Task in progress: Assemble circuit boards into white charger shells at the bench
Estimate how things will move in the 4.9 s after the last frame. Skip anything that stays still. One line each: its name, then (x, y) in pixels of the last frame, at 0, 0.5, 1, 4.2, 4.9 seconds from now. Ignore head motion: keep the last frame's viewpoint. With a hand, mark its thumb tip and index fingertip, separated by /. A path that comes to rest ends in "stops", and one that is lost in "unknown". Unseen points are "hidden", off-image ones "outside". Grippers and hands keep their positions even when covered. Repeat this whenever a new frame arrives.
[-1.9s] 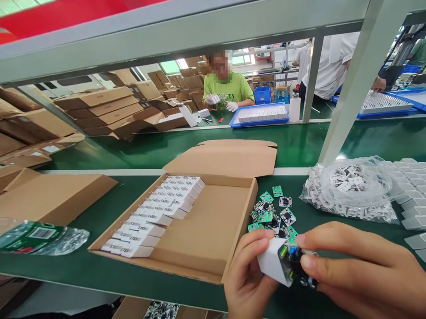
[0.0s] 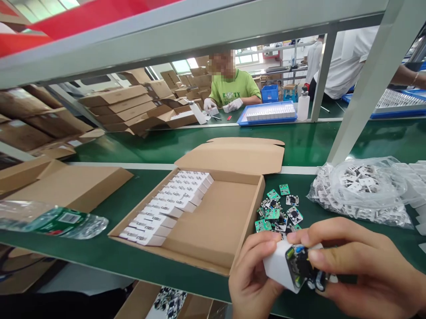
white charger shell: (283, 265) (280, 273) (279, 268) (275, 288) (284, 267)
small circuit board: (307, 267) hidden hidden (302, 289) (284, 262)
left hand: (290, 280)/(275, 246) (287, 287)/(268, 256) (287, 279)/(269, 250) (283, 301)/(271, 262) (275, 283)/(290, 241)

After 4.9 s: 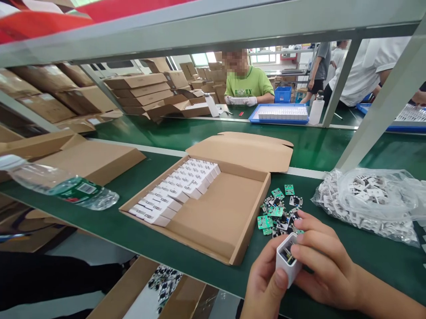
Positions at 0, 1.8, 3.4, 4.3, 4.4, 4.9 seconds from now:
white charger shell: (288, 260) (326, 231) (366, 170) (386, 182) (393, 181) (352, 230)
small circuit board: (289, 255) (333, 228) hidden hidden hidden hidden
white plug cap with prongs: hidden (392, 189) hidden (386, 155) (391, 154) (354, 228)
left hand: (280, 273)/(295, 238) (358, 235)/(335, 206) (411, 179)/(398, 156) (393, 218)/(393, 151) (402, 226)/(401, 152) (366, 265)/(364, 206)
right hand: (296, 265)/(288, 255) (403, 176)/(379, 176) unknown

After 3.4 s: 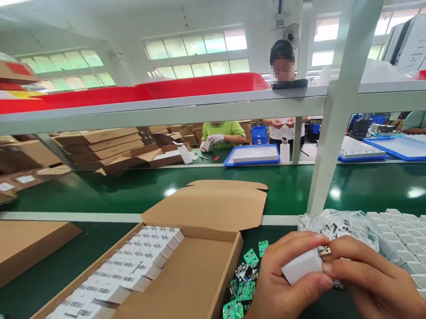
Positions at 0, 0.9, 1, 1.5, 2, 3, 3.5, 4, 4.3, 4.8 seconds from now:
white charger shell: (302, 267) (323, 275) (327, 275) outside outside hidden hidden hidden hidden hidden
white plug cap with prongs: hidden (320, 239) (322, 239) outside outside hidden hidden hidden hidden hidden
left hand: (334, 283)/(328, 241) outside/(318, 244) outside/(322, 250) outside outside unknown

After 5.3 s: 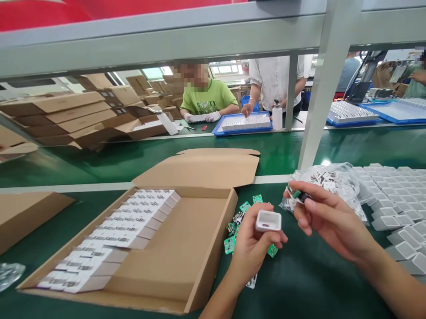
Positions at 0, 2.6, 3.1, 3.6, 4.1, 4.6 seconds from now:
white charger shell: (268, 222) hidden (252, 240) (250, 225) (250, 242) (252, 241)
small circuit board: (298, 195) (279, 251) (276, 248) (274, 247) stops
right hand: (302, 205)/(291, 186) (297, 266)/(274, 245) (289, 259)/(268, 245) unknown

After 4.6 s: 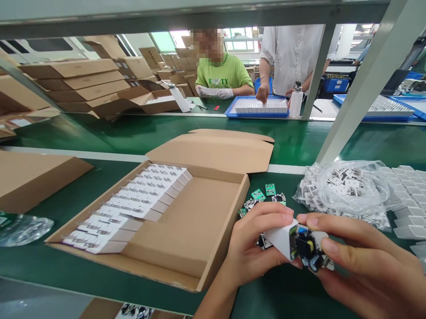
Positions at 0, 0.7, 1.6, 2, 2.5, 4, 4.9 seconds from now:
white charger shell: (282, 238) (280, 234) (285, 205) (291, 208) (296, 215) (289, 224) (290, 224)
small circuit board: (310, 247) (303, 236) (296, 212) (294, 205) (302, 217) hidden hidden
white plug cap with prongs: hidden hidden hidden (349, 179) (319, 212) (304, 224) (303, 226)
left hand: (294, 261)/(295, 222) (304, 270)/(291, 215) (285, 196)/(289, 195) (296, 207)/(294, 195) (301, 229)/(298, 200) (302, 241)/(297, 207) (300, 237)/(296, 210)
right hand: (323, 266)/(315, 244) (317, 247)/(305, 246) (338, 180)/(331, 179) (355, 181)/(352, 179) (318, 215)/(318, 215) (311, 233)/(308, 228) (309, 232)/(303, 227)

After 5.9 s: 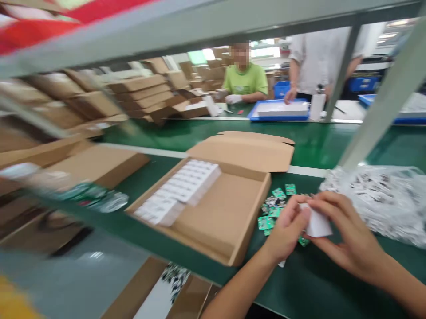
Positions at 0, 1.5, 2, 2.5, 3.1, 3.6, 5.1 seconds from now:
white charger shell: hidden hidden outside (341, 263) (271, 235) (331, 198) (319, 192)
small circuit board: hidden hidden hidden hidden (312, 227) (359, 198) (359, 186)
right hand: (315, 229)/(306, 204) outside outside (361, 266)/(346, 263) (316, 232)/(310, 225) (370, 184)/(348, 180) (355, 201)/(364, 162)

